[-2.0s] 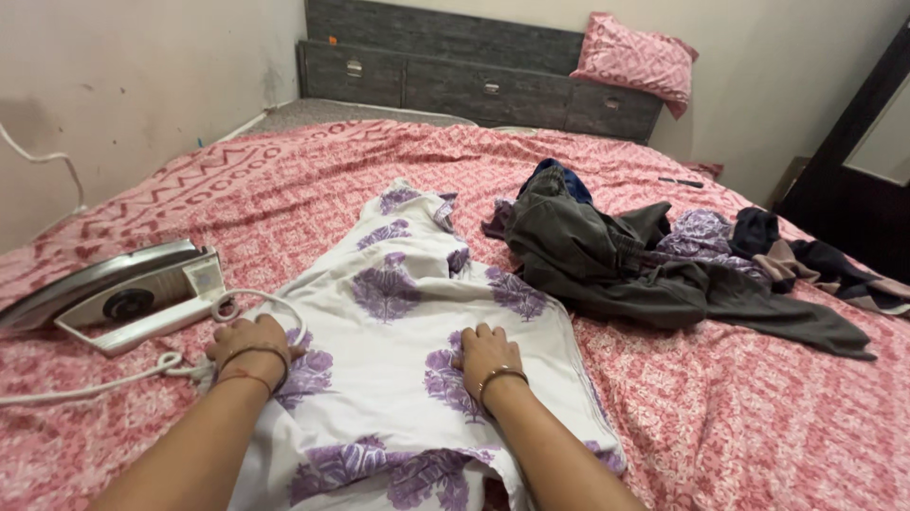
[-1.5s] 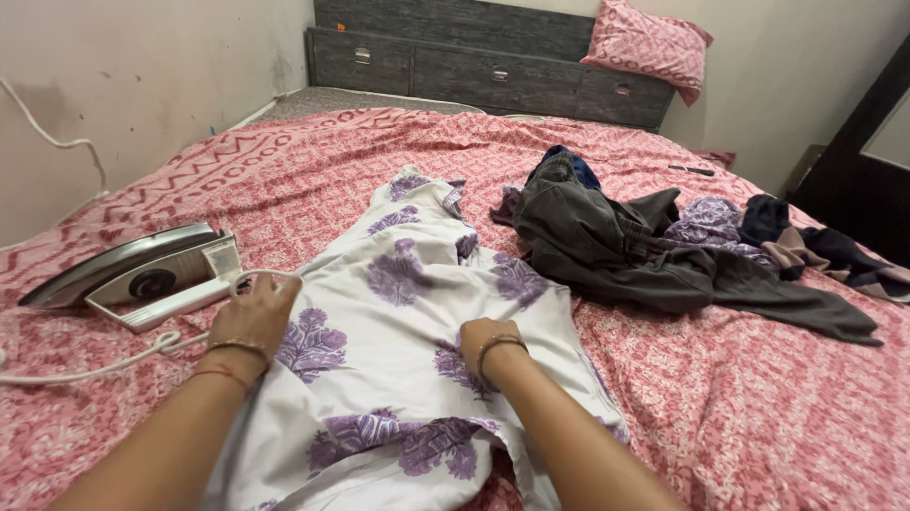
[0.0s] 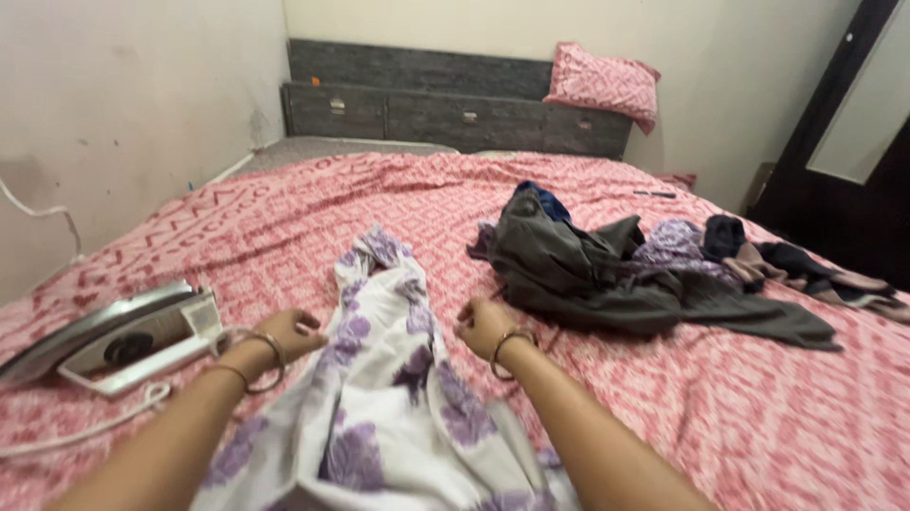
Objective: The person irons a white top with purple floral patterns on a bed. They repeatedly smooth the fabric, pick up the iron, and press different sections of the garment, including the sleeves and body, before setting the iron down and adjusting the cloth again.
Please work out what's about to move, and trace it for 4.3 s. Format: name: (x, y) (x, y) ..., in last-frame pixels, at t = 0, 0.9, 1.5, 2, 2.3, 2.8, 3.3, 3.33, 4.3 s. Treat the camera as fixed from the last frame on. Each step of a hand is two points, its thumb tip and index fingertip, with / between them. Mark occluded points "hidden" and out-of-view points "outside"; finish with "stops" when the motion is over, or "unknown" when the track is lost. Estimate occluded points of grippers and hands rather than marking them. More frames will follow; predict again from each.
white top with purple floral print: (381, 390) (361, 363) (383, 389) (381, 415) (364, 440) (378, 398) (365, 387) (366, 386) (389, 378)
left hand: (327, 344)/(315, 327) (310, 319)/(283, 302) (256, 381)/(223, 370) (251, 375)/(276, 347) (190, 391)/(205, 376) (345, 346)/(342, 319) (371, 390)/(344, 336) (371, 390)/(343, 336) (315, 306)/(304, 307)
right hand: (449, 332)/(463, 322) (444, 300)/(472, 316) (499, 366)/(526, 332) (475, 385)/(475, 368) (523, 415)/(541, 402) (439, 328)/(457, 325) (424, 323)/(445, 321) (426, 324)/(446, 319) (388, 346)/(418, 310)

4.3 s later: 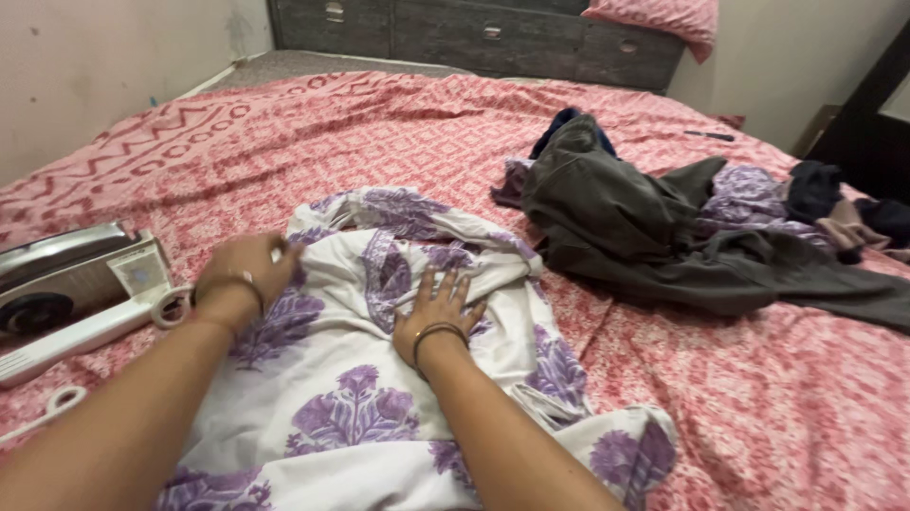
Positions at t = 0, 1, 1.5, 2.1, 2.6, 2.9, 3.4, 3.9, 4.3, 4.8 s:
white top with purple floral print: (398, 362) (380, 343) (373, 376) (347, 425) (319, 369) stops
white and chrome corded iron: (64, 295) (64, 295) (64, 295) (64, 295) (64, 295) (54, 271) outside (61, 198) (313, 336) (348, 298)
left hand: (301, 257)/(288, 256) (274, 284)/(261, 258) (224, 348)/(208, 334) (115, 440)/(91, 417) (11, 392)/(10, 360) outside outside outside outside/(53, 322) (111, 362)/(131, 344)
right hand: (396, 311)/(435, 265) (398, 318)/(443, 269) (458, 370)/(479, 347) (517, 412)/(518, 400) (193, 320)/(190, 319) (112, 324)/(104, 306) (4, 268)/(3, 257) (33, 83)/(77, 121) (301, 291)/(301, 285) (351, 266)/(351, 254)

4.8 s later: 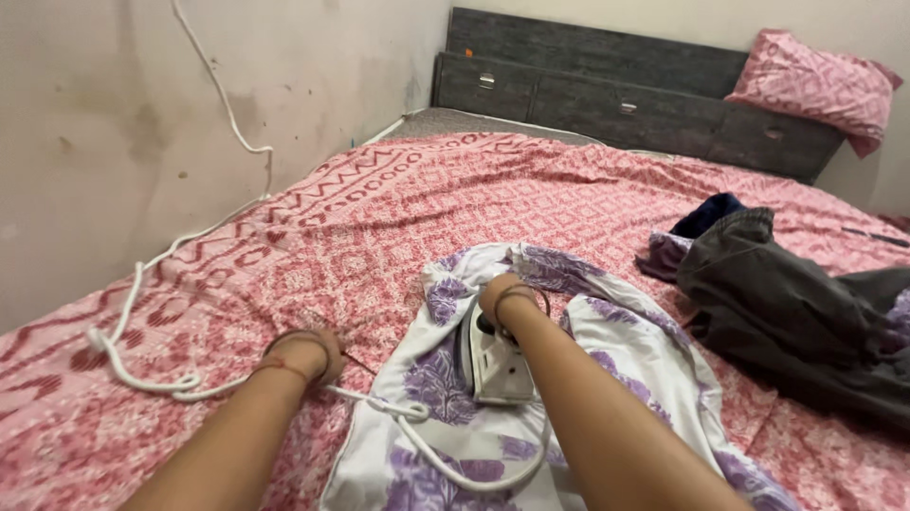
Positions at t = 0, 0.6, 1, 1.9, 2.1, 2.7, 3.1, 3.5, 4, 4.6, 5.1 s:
white top with purple floral print: (547, 397) (547, 397) (547, 397) (547, 397) (547, 397) (547, 397) (552, 396) (543, 365) (574, 378) stops
white and chrome corded iron: (495, 348) (508, 405) (488, 366) (458, 394) (501, 411) (661, 431) (628, 387) (620, 378) (451, 266) (298, 289) (278, 346)
left hand: (330, 365)/(338, 353) (321, 375)/(326, 368) (330, 375)/(339, 360) (321, 362)/(320, 354) (319, 360)/(320, 349) (516, 357)/(520, 346) (485, 307)/(495, 305) (475, 276)/(482, 274) (355, 165)/(368, 172) (182, 107)/(219, 117) (315, 171)/(341, 174)
right hand: (501, 319)/(500, 308) (490, 362)/(508, 350) (488, 335)/(497, 328) (469, 372)/(472, 352) (513, 393)/(521, 372) (681, 414)/(688, 399) (642, 361)/(647, 351) (596, 321)/(610, 345) (448, 247)/(447, 236) (273, 296)/(274, 296) (373, 305)/(369, 292)

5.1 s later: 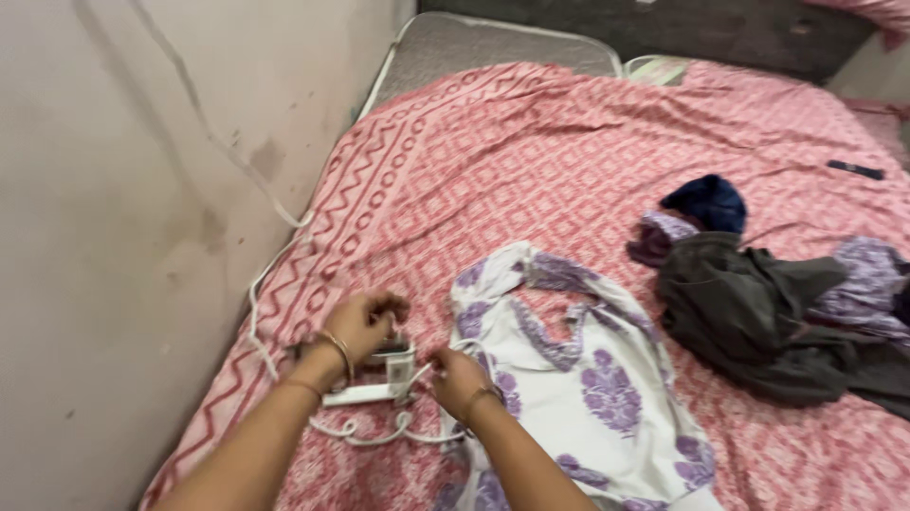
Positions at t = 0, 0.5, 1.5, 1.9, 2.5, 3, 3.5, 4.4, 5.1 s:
white top with purple floral print: (569, 395) (569, 395) (657, 386) (606, 286) (547, 263) (612, 118) (483, 268) (448, 306) (490, 306)
left hand: (389, 317)/(404, 307) (563, 354)/(572, 345) (693, 266)/(682, 251) (605, 21)/(581, 29) (550, 55)/(526, 61) outside (405, 191)/(393, 166) (458, 295)/(462, 282) (549, 343)/(555, 331)
right hand: (436, 376)/(430, 361) (658, 450)/(654, 430) (768, 309)/(760, 271) (708, 353)/(715, 332) (687, 237)/(666, 238) (768, 160)/(772, 139) (564, 360)/(553, 350) (556, 350)/(565, 338) (671, 365)/(677, 345)

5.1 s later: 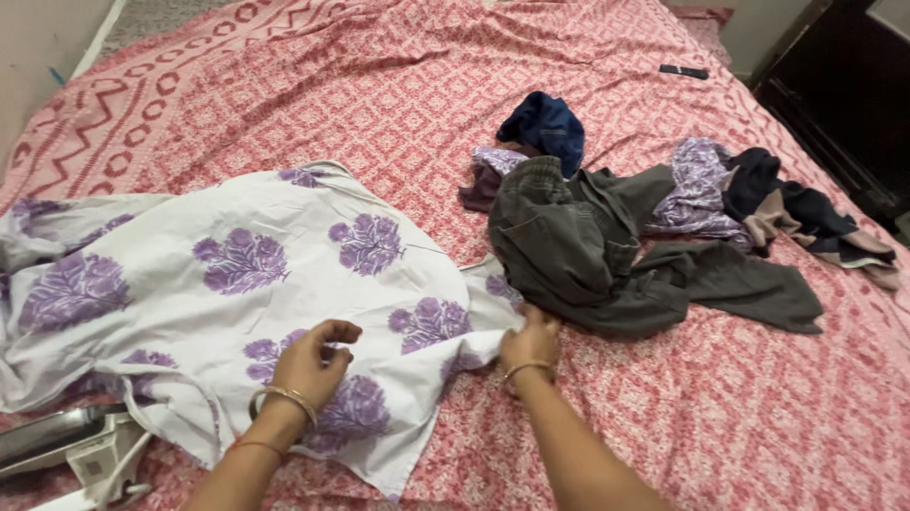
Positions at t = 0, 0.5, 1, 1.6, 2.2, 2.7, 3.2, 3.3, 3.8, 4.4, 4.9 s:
white top with purple floral print: (277, 312) (302, 316) (314, 337) (291, 314) stops
white and chrome corded iron: (64, 454) (64, 454) (64, 454) (59, 461) outside (318, 346) (227, 394) (205, 376) (214, 404) (170, 405) (255, 356)
left hand: (346, 351)/(354, 332) (289, 411)/(294, 387) (19, 497)/(27, 463) outside outside (47, 445)/(40, 415) (93, 481)/(37, 437) (106, 483)/(49, 436) (104, 486)/(51, 435) (110, 479)/(54, 435) (115, 477)/(58, 431)
right hand: (512, 332)/(518, 306) (404, 478)/(403, 467) (246, 504)/(240, 487) outside/(67, 483) outside (297, 310)/(321, 317) (203, 385)/(240, 370) (174, 366)/(213, 355) (168, 391)/(213, 382) (134, 386)/(174, 374) (242, 341)/(276, 332)

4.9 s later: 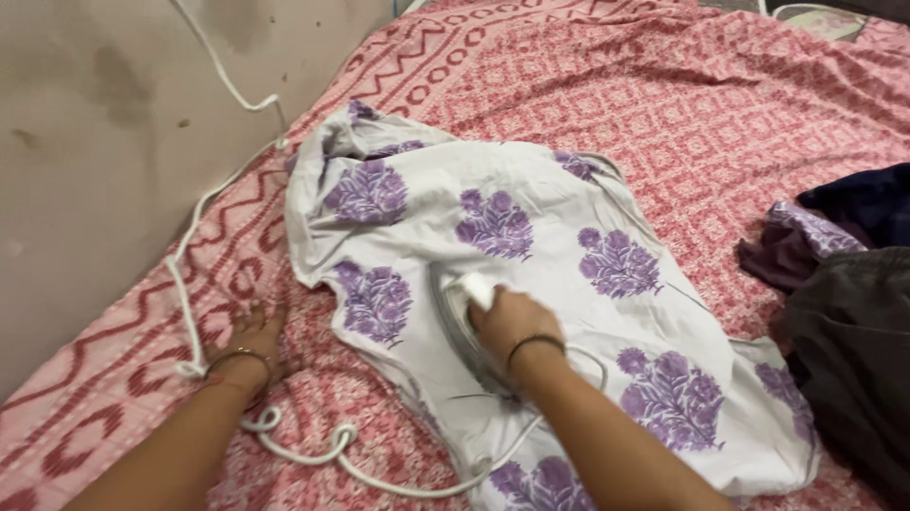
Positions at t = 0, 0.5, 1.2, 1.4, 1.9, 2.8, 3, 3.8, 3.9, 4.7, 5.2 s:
white and chrome corded iron: (481, 329) (530, 334) (585, 227) (583, 212) (573, 273) (545, 312) (520, 376) outside outside (610, 395) (504, 347)
left hand: (306, 367)/(285, 304) (327, 302)/(310, 267) (482, 274)/(462, 235) (482, 273)/(463, 234) (479, 273)/(460, 235) (453, 286)/(443, 253) (441, 380)/(426, 348) outside/(472, 496) (481, 501)/(474, 484) (467, 325)/(469, 303) (436, 267)/(439, 250)
right hand: (474, 307)/(499, 313) (512, 310)/(533, 317) (581, 199)/(594, 211) (579, 185)/(594, 193) (560, 254)/(578, 261) (532, 273)/(554, 288) (505, 340)/(526, 352) outside/(559, 502) outside/(573, 508) (578, 364)/(594, 367) (492, 327)/(508, 328)

